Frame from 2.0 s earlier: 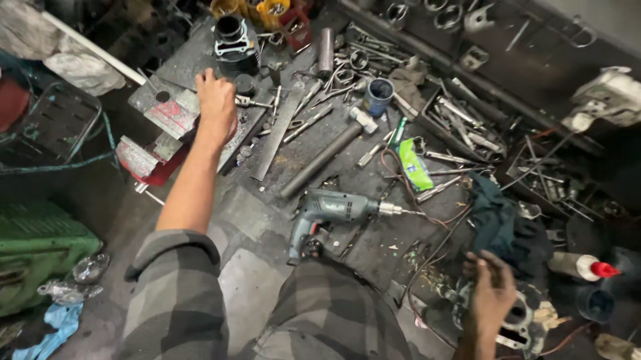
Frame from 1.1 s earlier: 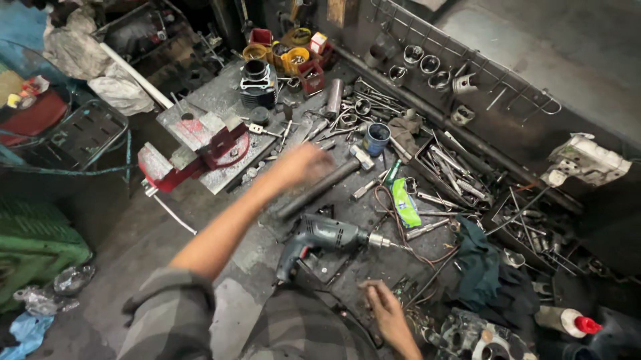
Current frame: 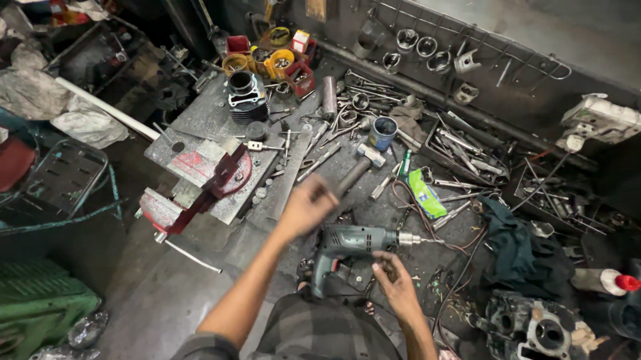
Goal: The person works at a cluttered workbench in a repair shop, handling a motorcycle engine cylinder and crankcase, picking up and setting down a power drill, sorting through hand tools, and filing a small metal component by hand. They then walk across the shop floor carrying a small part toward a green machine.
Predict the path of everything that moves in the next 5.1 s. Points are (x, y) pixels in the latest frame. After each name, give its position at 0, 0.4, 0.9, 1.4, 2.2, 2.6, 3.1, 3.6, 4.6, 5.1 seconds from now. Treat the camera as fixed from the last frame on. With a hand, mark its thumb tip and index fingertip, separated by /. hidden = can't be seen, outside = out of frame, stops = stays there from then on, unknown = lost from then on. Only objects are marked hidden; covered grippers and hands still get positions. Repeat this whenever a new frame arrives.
small flat metal plate: (385, 264) (387, 258) (395, 289) (395, 273) (413, 280) (417, 275) (396, 270) (401, 268) (409, 266) (400, 273)
small steel drill bits: (319, 194) (300, 158) (280, 118) (329, 228) (397, 288) (395, 282) (386, 274) (388, 272) (383, 290) (359, 292)
left hand: (333, 197)/(328, 188) (329, 169)/(318, 157) (282, 123)/(283, 112) (338, 242)/(334, 212) (392, 298)/(395, 289) (393, 297)/(395, 283) (383, 286)/(386, 271) (380, 283)/(383, 271) (371, 289)/(380, 280) (358, 300)/(363, 297)
right hand: (374, 267)/(373, 255) (385, 262)/(383, 256) (385, 282)/(389, 281) (413, 278)/(421, 275) (446, 302)/(461, 292) (429, 287)/(438, 288) (407, 270)/(415, 267) (399, 263)/(411, 265) (404, 260)/(371, 263) (374, 276)/(382, 278)

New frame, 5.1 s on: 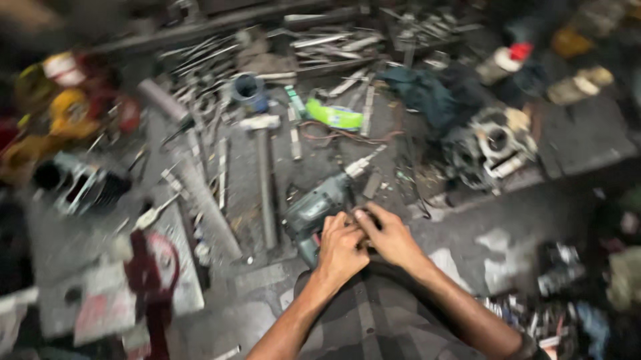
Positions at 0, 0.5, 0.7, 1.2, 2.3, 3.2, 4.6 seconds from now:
small steel drill bits: (359, 238) hidden hidden hidden hidden outside (421, 259)
left hand: (363, 245)/(364, 239) (367, 273)/(382, 264) (365, 278)/(377, 268) (385, 348)/(404, 343) outside outside (371, 185)/(378, 171)
right hand: (358, 216)/(363, 208) (385, 248)/(381, 243) (390, 260)/(383, 250) (433, 350)/(418, 327) outside outside (417, 266)/(415, 258)

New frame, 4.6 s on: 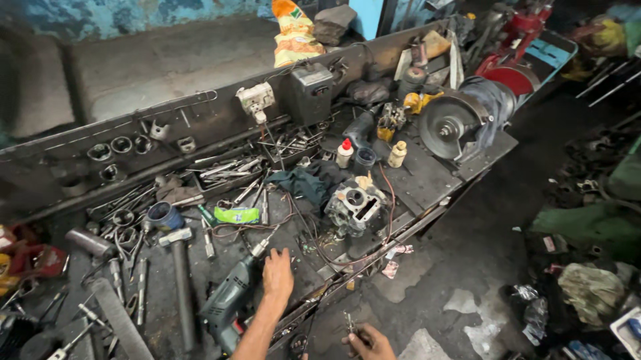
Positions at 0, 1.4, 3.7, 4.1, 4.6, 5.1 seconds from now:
grey electric power drill: (230, 293) (230, 293) (230, 293) (230, 293) (246, 291) (251, 294)
small steel drill bits: (351, 325) outside hidden hidden hidden hidden
left hand: (283, 268)/(285, 253) outside outside outside outside outside
right hand: (348, 333)/(346, 327) outside (42, 248)/(35, 222) (233, 321)/(238, 299) (239, 358)/(263, 320) (279, 352)/(277, 308)

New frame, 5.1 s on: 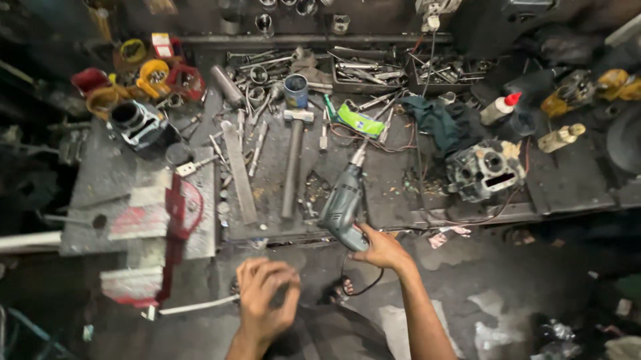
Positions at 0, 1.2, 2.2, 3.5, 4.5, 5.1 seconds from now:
grey electric power drill: (344, 200) (330, 211) (313, 191) (285, 192) (292, 181) (294, 172)
T-handle chuck key: hidden hidden hidden hidden (283, 124) (268, 116)
left hand: (294, 281)/(290, 277) (301, 205)/(301, 197) (314, 179)/(306, 175) (271, 163)/(257, 163) (282, 158)/(262, 143) (282, 153)/(264, 138)
right hand: (352, 258)/(361, 223) (359, 265)/(358, 262) (340, 164)/(343, 155) (320, 132)/(315, 135) (279, 127)/(271, 112) (270, 115)/(254, 105)

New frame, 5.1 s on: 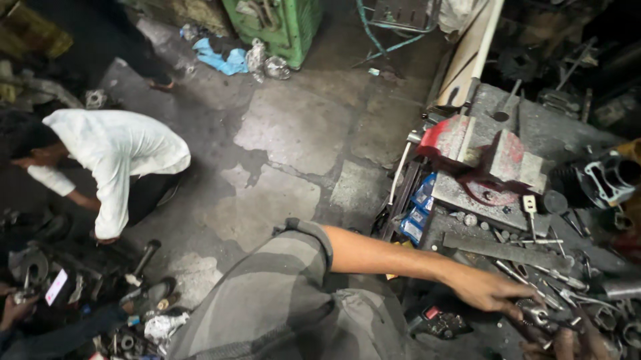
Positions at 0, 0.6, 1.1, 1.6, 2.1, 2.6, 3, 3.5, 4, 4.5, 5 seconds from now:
grey electric power drill: (481, 316) (482, 331) (484, 327) (467, 311) (463, 304) (481, 315) stops
T-handle chuck key: (567, 324) (575, 340) (584, 357) (513, 350) (527, 336) (519, 316) (526, 326) stops
long steel socket wrench: outside outside outside outside outside outside outside outside outside outside (491, 358)
left hand: (521, 322)/(546, 310) (532, 339)/(547, 311) (499, 324)/(539, 324) (477, 312)/(514, 307) (470, 303)/(508, 303) (509, 313)/(527, 309) (518, 329)/(525, 334) stops
right hand: (570, 327)/(589, 315) (606, 334)/(609, 337) outside/(551, 354) (506, 349)/(526, 349) (517, 329)/(543, 326) (510, 332)/(501, 328) (503, 359)/outside outside outside outside (476, 357)/outside

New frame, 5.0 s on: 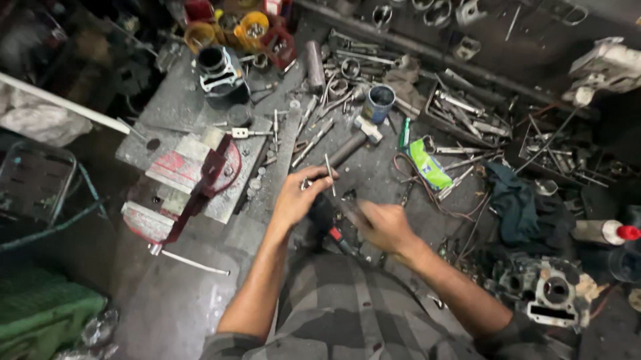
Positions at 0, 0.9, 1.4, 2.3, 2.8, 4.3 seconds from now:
long steel socket wrench: (353, 212) (405, 277) (392, 237) (347, 212) (345, 225) (350, 187)
left hand: (328, 182)/(333, 177) (327, 179)/(333, 173) (329, 180)/(335, 173) (323, 185)/(324, 174) (322, 186)/(315, 181) (325, 189)/(318, 173)
right hand: (356, 218)/(362, 216) (389, 244)/(395, 248) (371, 242)/(381, 229) (352, 217)/(350, 210) (347, 220)/(348, 214) (332, 173)/(327, 174)

